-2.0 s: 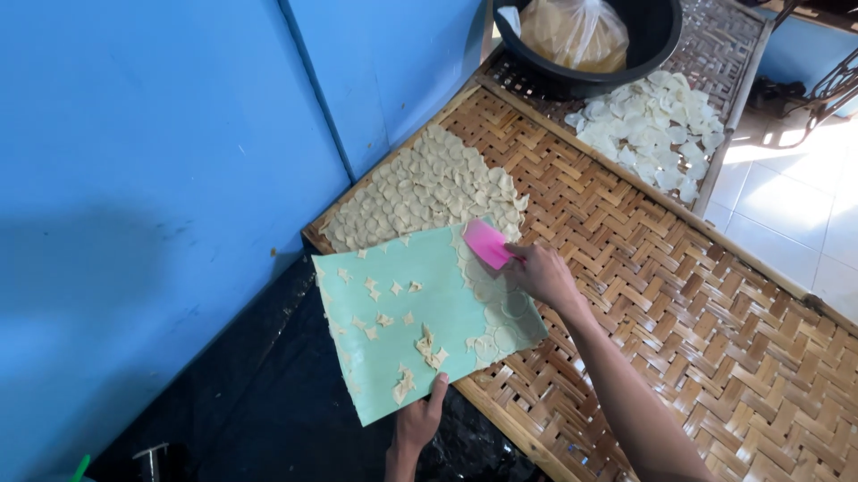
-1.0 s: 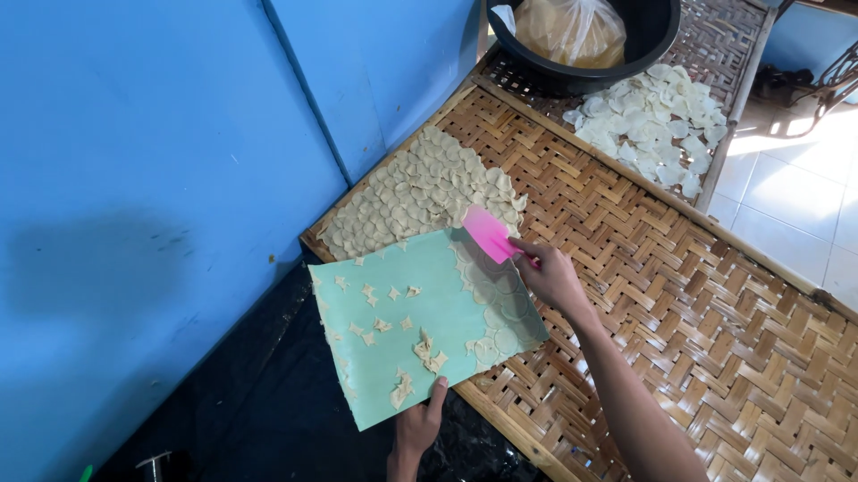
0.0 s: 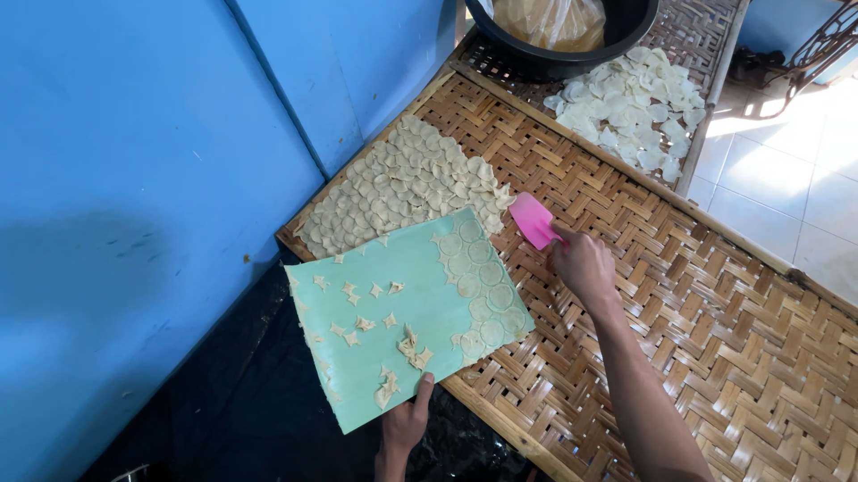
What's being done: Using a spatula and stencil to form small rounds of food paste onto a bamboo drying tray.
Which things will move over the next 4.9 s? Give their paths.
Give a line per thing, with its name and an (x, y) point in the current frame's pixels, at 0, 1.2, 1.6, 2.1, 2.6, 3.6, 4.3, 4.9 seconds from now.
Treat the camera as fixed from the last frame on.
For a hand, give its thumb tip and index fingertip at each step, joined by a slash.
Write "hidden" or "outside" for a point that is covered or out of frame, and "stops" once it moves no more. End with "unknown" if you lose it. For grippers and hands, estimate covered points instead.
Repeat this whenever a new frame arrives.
mint green plastic sheet: (402, 311) (372, 310) (373, 313) (373, 314) (374, 312) (376, 306) (382, 307) (383, 310)
pink plastic spatula: (535, 222) (495, 291) (487, 298) (481, 298) (478, 296) (480, 293) (491, 283) (527, 223)
small round of paste: hidden hidden hidden hidden (453, 280) (456, 276) (458, 262) (503, 201)
right hand: (556, 244)/(554, 229) (524, 321)/(519, 298) (514, 324)/(511, 302) (507, 318)/(502, 298) (506, 321)/(497, 300) (508, 321)/(499, 297) (519, 316)/(511, 297) (546, 253)/(545, 238)

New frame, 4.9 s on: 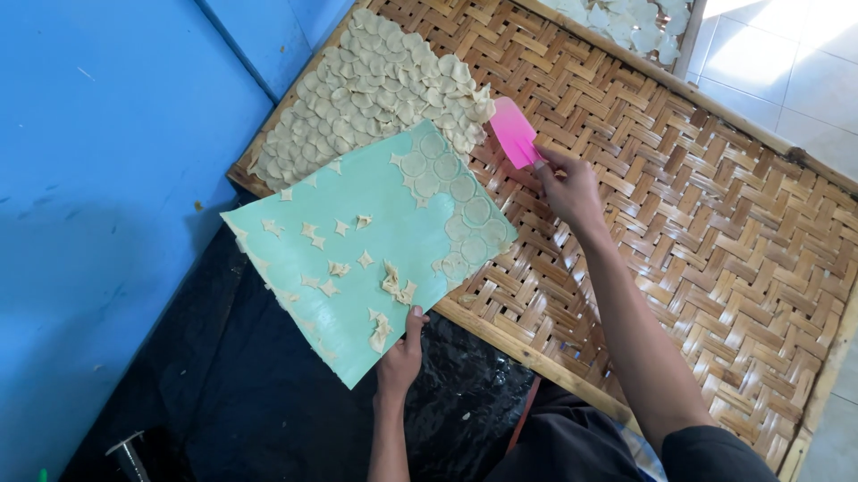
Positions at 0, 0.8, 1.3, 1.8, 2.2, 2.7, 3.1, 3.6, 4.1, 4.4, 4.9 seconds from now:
pink plastic spatula: (515, 134) (530, 141) (474, 213) (456, 190) (449, 183) (444, 180) (448, 169) (518, 143) (508, 93) (512, 93) (502, 111)
small round of paste: hidden hidden hidden hidden hidden (414, 164) (417, 148) (496, 117) (480, 75) stops
right hand: (537, 165)/(534, 149) (553, 180)/(552, 153) (506, 243)/(501, 220) (485, 216)/(478, 192) (477, 199)/(470, 180) (478, 204)/(464, 183) (482, 201)/(470, 179) (537, 175)/(535, 155) (535, 117)/(531, 98) (537, 113)/(532, 93) (534, 141)/(528, 118)

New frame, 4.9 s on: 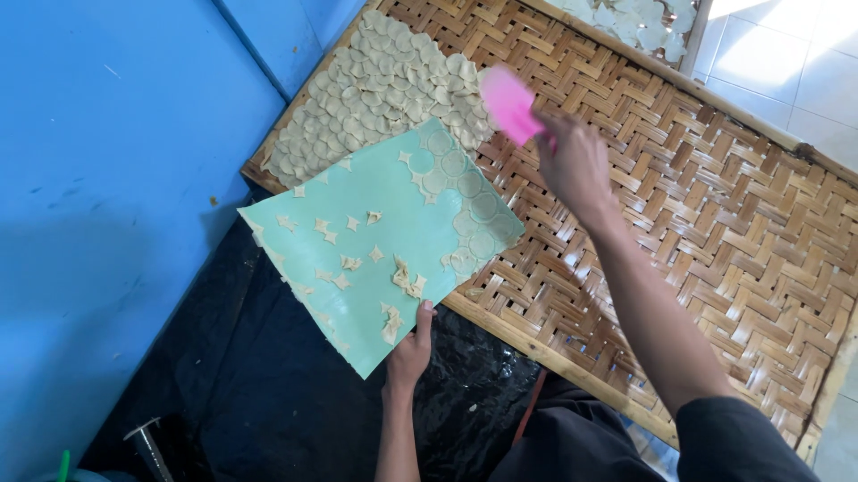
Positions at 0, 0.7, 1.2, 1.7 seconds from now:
pink plastic spatula: (511, 106) (471, 161) (464, 160) (498, 117)
small round of paste: (438, 142) (438, 142) (435, 139) (471, 91)
right hand: (544, 135)/(538, 113) (502, 174)/(492, 160) (496, 186)/(486, 165) (524, 148)/(518, 127)

